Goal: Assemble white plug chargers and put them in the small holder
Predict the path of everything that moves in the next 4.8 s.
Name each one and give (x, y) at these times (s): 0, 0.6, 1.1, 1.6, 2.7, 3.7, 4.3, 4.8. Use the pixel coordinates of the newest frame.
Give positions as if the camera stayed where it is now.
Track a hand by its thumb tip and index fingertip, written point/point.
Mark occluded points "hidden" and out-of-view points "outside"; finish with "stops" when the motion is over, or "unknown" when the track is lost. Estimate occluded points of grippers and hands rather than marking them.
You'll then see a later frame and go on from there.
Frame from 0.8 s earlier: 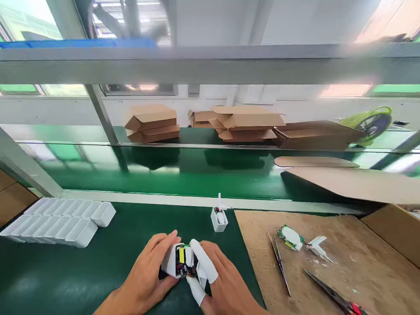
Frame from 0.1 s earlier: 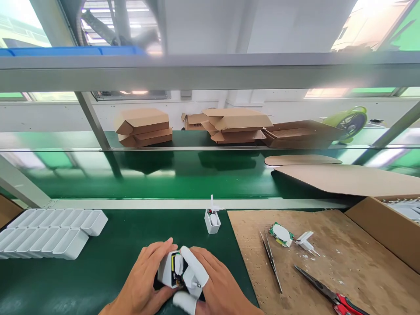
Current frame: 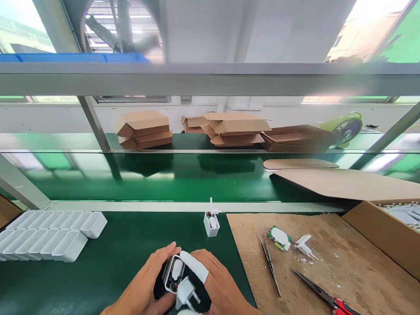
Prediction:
white charger housing: (173, 274) (172, 263) (174, 266) (172, 267) (175, 266) (179, 240) (203, 224) (203, 224)
circuit board with white plug cap: (177, 271) (168, 262) (174, 258) (167, 267) (180, 238) (179, 234) (204, 219) (204, 219)
white charger housing: (94, 224) (94, 224) (94, 224) (94, 224) (94, 224) (94, 224) (94, 224) (145, 242)
circuit board with white plug cap: (280, 238) (280, 238) (280, 238) (280, 238) (280, 238) (280, 238) (280, 238) (239, 244)
left hand: (170, 285)/(174, 245) (166, 273)/(164, 232) (172, 299)/(160, 235) (168, 273)/(170, 250) (180, 289)/(164, 236) (178, 248)/(177, 227) (127, 222)/(132, 208) (142, 245)/(138, 250)
right hand: (180, 297)/(174, 262) (187, 274)/(170, 263) (190, 278)/(175, 274) (184, 280)/(172, 266) (183, 260)/(174, 253) (227, 231)/(230, 210) unknown

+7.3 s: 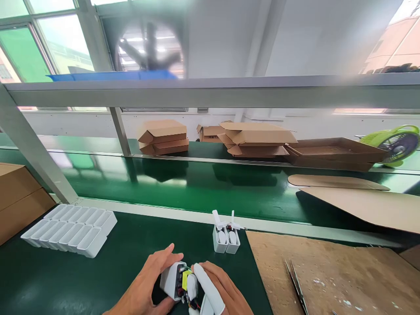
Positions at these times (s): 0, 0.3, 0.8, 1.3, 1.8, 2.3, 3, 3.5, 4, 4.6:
circuit board with white plug cap: (188, 283) (187, 283) (187, 282) (188, 282) (187, 284) (177, 281) (170, 271) (171, 276) (173, 281) (173, 280)
left hand: (167, 288)/(173, 246) (167, 291)/(174, 248) (170, 293)/(174, 249) (170, 294)/(175, 250) (173, 296)/(178, 252) (175, 292)/(188, 260) (164, 302)/(161, 234) (171, 287)/(169, 263) (169, 286)/(164, 287) (173, 281)/(169, 265)
right hand: (195, 295)/(191, 263) (201, 297)/(191, 269) (207, 303)/(193, 266) (207, 301)/(191, 267) (206, 308)/(188, 270) (198, 299)/(181, 268) (187, 287)/(173, 279) (192, 295)/(176, 288) (189, 303)/(172, 285) (189, 305)/(175, 289)

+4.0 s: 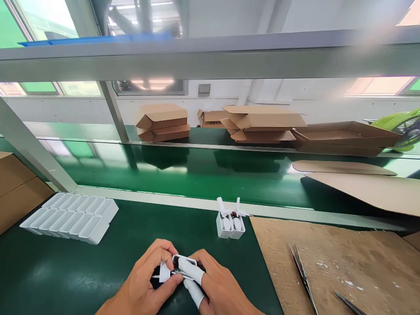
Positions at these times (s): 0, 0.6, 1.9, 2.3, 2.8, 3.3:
white charger housing: (184, 267) (184, 268) (178, 243) (223, 231) stops
circuit board with white plug cap: (179, 270) (178, 268) (177, 237) (222, 224) stops
left hand: (174, 273)/(170, 274) (178, 269)/(174, 253) (184, 253)/(178, 229) (227, 241)/(214, 215) unknown
right hand: (195, 289)/(178, 272) (195, 290)/(181, 275) (220, 263)/(220, 238) (252, 238)/(261, 218) (192, 297)/(189, 282) (261, 236)/(272, 211)

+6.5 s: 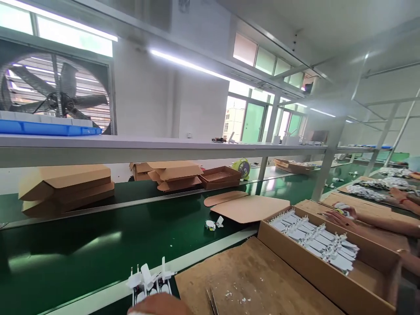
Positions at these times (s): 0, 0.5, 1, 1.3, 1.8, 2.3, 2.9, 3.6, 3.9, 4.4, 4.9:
circuit board with white plug cap: (211, 225) (205, 227) (178, 306) outside outside outside outside outside outside outside outside

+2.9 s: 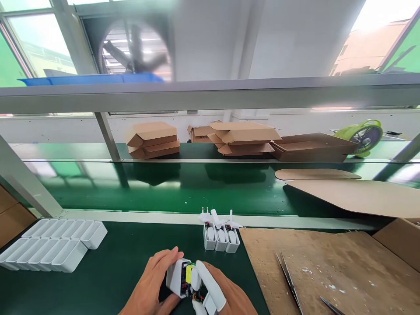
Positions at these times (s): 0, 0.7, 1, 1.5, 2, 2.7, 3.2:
white charger housing: (177, 277) (175, 278) (190, 286) (187, 282) (193, 282) (188, 285) (189, 288)
circuit board with white plug cap: (190, 278) (190, 277) (191, 285) (183, 282) (186, 279) (182, 287) (183, 287)
left hand: (175, 284)/(180, 254) (175, 286)/(179, 254) (181, 306)/(184, 253) (182, 295)/(177, 246) (185, 314)/(168, 245) (176, 289)/(182, 283) (177, 290)/(181, 280)
right hand: (207, 296)/(196, 263) (209, 299)/(197, 261) (197, 313)/(191, 273) (199, 297)/(184, 277) (199, 298)/(184, 292) (198, 306)/(183, 294) (195, 302)/(182, 287)

